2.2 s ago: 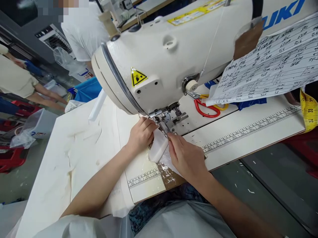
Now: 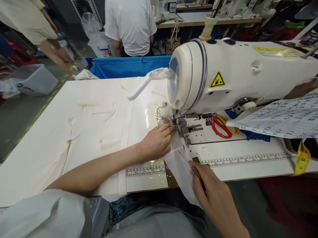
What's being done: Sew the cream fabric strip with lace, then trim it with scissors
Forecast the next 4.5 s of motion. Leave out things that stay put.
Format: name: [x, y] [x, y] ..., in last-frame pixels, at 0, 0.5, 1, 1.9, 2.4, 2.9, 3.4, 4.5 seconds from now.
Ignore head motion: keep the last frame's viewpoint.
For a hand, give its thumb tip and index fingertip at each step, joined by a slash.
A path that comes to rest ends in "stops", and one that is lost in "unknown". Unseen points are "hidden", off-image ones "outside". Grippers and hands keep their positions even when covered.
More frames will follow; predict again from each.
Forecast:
cream sheer fabric strip: [178, 159] [180, 157] [182, 155] [173, 147] [179, 149] [169, 127] [167, 122] [164, 116]
wooden-handled awl: [195, 171] [192, 163] [188, 157] [187, 155] [196, 163] [210, 163] [210, 164] hidden
left hand: [172, 143]/[177, 131] [175, 144]/[178, 130] [176, 148]/[180, 136] [165, 132]/[172, 126] [176, 145]/[178, 133] [175, 149]/[179, 135] [177, 152]/[179, 137] [173, 141]/[175, 130]
right hand: [196, 173]/[188, 162] [197, 166]/[188, 158] [193, 161]/[185, 154] [183, 155]/[176, 150] [195, 164]/[186, 157] [205, 163]/[198, 159] [205, 165]/[201, 154] [179, 151]/[174, 145]

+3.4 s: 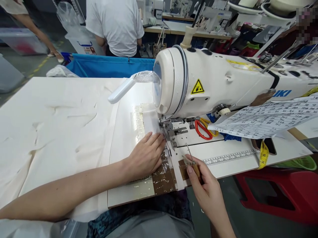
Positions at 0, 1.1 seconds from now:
cream sheer fabric strip: [153, 126] [150, 120]
left hand: [163, 156]/[166, 140] [159, 145]/[162, 133]
right hand: [189, 167]/[186, 157] [165, 155]/[160, 149]

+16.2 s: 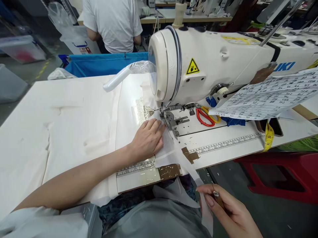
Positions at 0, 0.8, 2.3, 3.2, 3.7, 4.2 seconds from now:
cream sheer fabric strip: [168, 149] [171, 142] [169, 150] [169, 141] [171, 141] [179, 152]
wooden-handled awl: [217, 196] [197, 169] [186, 168] [187, 165] [198, 176] [208, 186]
right hand: [207, 194]/[197, 190] [191, 169]/[182, 164] [179, 166]/[171, 164] [181, 161]/[171, 159] unknown

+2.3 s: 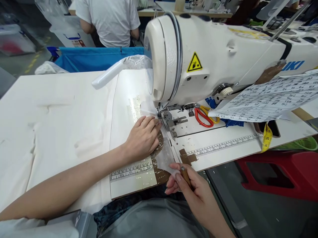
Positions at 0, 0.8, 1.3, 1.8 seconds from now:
cream sheer fabric strip: [166, 152] [166, 143] [168, 142] [177, 155]
wooden-handled awl: [184, 173] [185, 169] [196, 180] [206, 189]

